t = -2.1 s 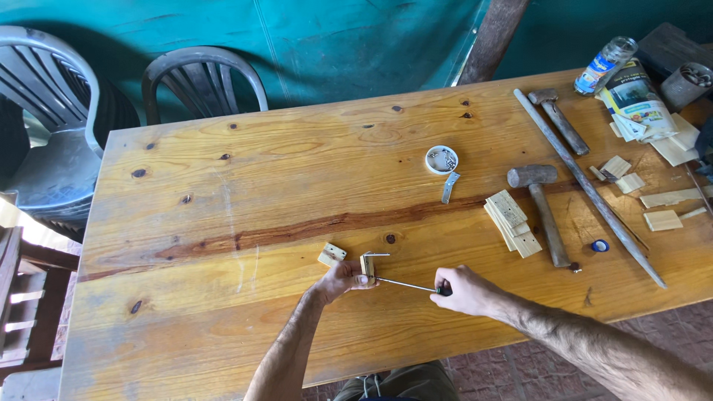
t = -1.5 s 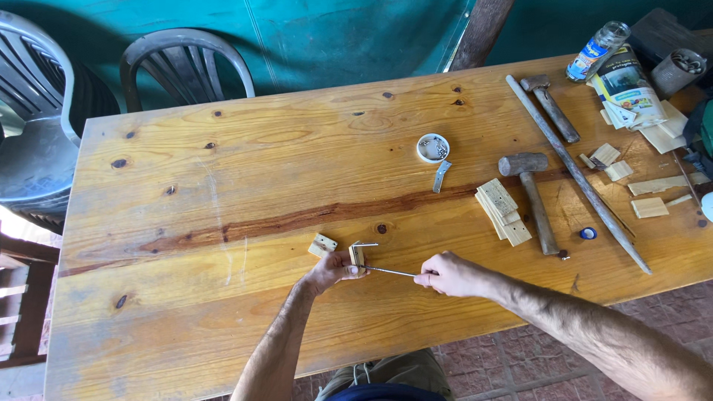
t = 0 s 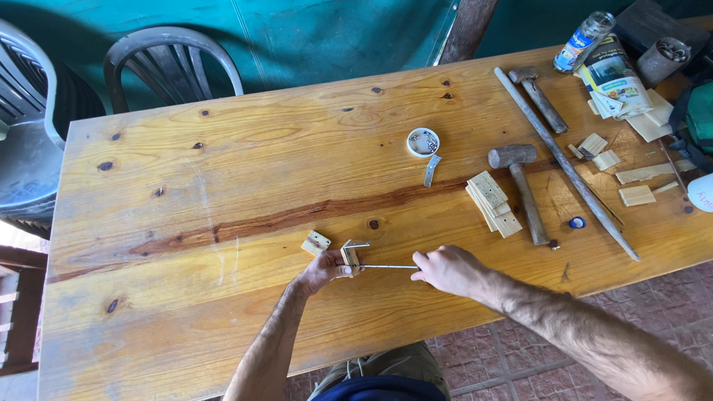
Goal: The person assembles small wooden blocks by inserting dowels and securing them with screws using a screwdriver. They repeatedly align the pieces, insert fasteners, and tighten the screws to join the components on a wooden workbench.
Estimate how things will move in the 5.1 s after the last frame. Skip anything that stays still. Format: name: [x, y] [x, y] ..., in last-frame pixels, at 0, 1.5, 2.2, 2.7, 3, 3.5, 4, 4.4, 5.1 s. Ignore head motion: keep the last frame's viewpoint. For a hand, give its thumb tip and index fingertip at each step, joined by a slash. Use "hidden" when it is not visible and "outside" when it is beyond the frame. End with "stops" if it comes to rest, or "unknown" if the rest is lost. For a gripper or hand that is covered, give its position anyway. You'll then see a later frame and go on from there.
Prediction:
right hand: [415, 279]/[420, 262] [413, 270]/[423, 278] [408, 281]/[419, 276] [408, 284]/[412, 277] [414, 269]/[404, 255] [412, 273]/[411, 262] [416, 276]/[410, 261] [406, 275]/[412, 273] [408, 277]/[412, 267]

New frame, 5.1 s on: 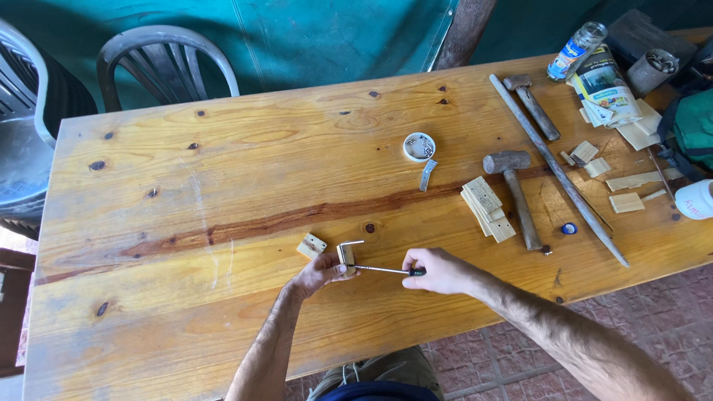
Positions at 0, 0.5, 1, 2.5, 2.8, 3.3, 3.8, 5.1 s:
right hand: [404, 284]/[408, 274] [401, 282]/[405, 279] [400, 283]/[404, 282] [414, 273]/[399, 272] [404, 278]/[398, 273] [407, 275]/[397, 270] [417, 269]/[392, 265] [410, 270]/[396, 253]

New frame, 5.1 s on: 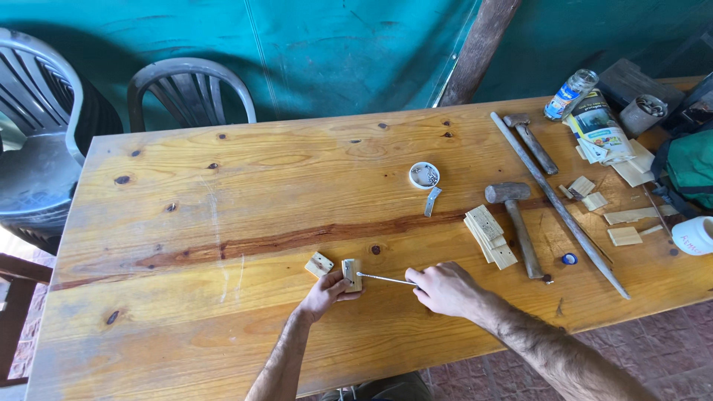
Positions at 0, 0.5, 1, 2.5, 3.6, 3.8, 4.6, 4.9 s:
screwdriver with black and green handle: [409, 283] [416, 278] [411, 282] [426, 276] [451, 185] [447, 186] [443, 180] [443, 181]
left hand: [351, 278]/[359, 277] [359, 287]/[354, 274] [345, 283]/[341, 276] [341, 241]/[345, 236] [408, 177]/[411, 172] [415, 177]/[417, 173] [412, 181]/[413, 181] [414, 179]/[415, 181]
right hand: [416, 292]/[403, 274] [423, 290]/[419, 275] [420, 293]/[417, 281] [437, 287]/[437, 278] [456, 185]/[454, 187] [450, 184]/[449, 186] [447, 175]/[445, 178] [447, 176]/[445, 178]

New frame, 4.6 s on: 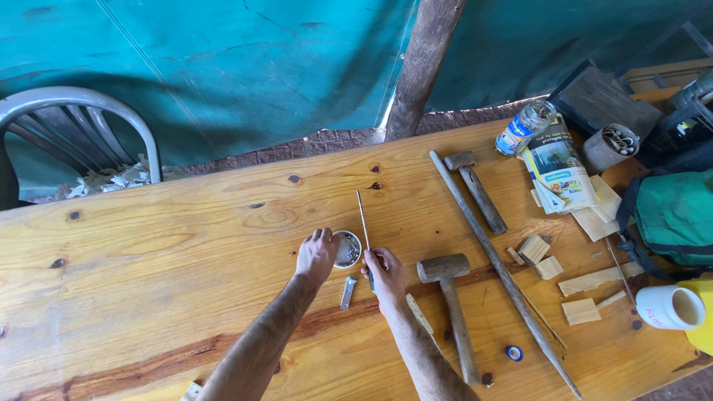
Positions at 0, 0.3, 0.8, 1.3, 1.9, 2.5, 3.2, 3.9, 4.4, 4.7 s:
screwdriver with black and green handle: [368, 245] [382, 254] [365, 292] outside outside outside outside outside stops
small wooden block with drilled holes: [192, 392] [192, 392] [192, 392] [192, 392] [192, 392] [192, 392] [192, 392] [184, 393] outside outside
small metal screw: hidden hidden [339, 255] [310, 331] outside outside outside [263, 396] outside hidden
small metal screw: hidden hidden [339, 258] [305, 339] outside outside outside stops
left hand: [332, 244]/[334, 245] [334, 242]/[335, 246] [344, 258]/[340, 249] [312, 329]/[315, 326] outside outside outside/[174, 388] outside/[173, 379] outside/[158, 394] outside
right hand: [365, 251]/[365, 252] [365, 251]/[365, 252] [359, 261]/[357, 262] [318, 327]/[319, 330] outside [288, 395]/[292, 387] outside/[273, 397] [267, 400]/[261, 397] [248, 400]/[245, 399] [242, 400]/outside

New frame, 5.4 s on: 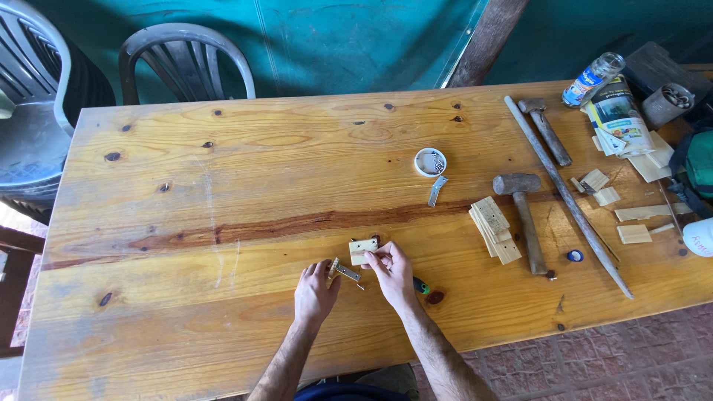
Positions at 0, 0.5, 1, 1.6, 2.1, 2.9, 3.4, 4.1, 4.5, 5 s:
wooden block with metal angle bracket: [333, 267] [314, 255] [325, 254] [321, 269] [325, 271] [330, 266] stops
small wooden block with drilled holes: [363, 252] [366, 254] [352, 261] [344, 262] [341, 265] [344, 262] [346, 262] [344, 267] stops
small metal screw: hidden hidden hidden hidden hidden hidden [374, 255] [349, 259] hidden hidden
left hand: [339, 278]/[330, 261] [324, 261]/[320, 252] [338, 260]/[326, 245] [336, 260]/[330, 246] [337, 260]/[331, 247] [339, 257]/[335, 240] [339, 259]/[334, 242] [342, 264]/[336, 244] stops
right hand: [367, 251]/[372, 254] [372, 258]/[376, 262] [353, 267]/[359, 272] [355, 269]/[360, 272] [359, 263]/[365, 266] [364, 262]/[369, 264] [374, 260]/[374, 255] [351, 261]/[350, 260] stops

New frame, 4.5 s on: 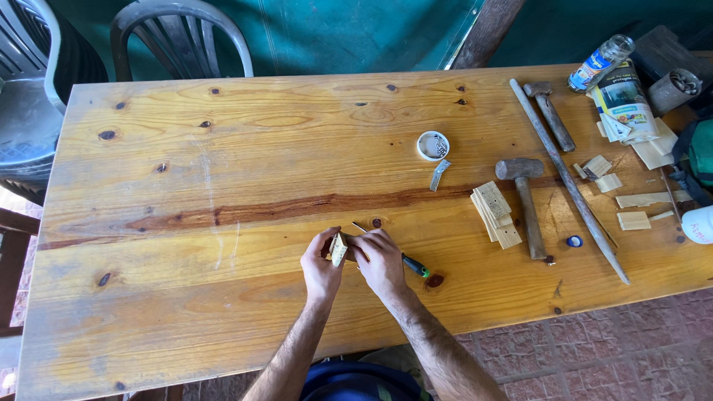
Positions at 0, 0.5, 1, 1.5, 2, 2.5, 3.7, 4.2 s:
left hand: [344, 247]/[339, 226] [345, 248]/[339, 227] [343, 249]/[338, 229] [341, 246]/[336, 228] [342, 249]/[338, 231] [345, 262]/[342, 240] [345, 269]/[342, 244] [344, 258]/[342, 250]
right hand: [351, 242]/[347, 241] [352, 243]/[349, 242] [350, 241]/[347, 241] [346, 245]/[346, 239] [348, 247]/[345, 239] [350, 256]/[350, 250] [414, 260]/[415, 247] [386, 249]/[383, 240]

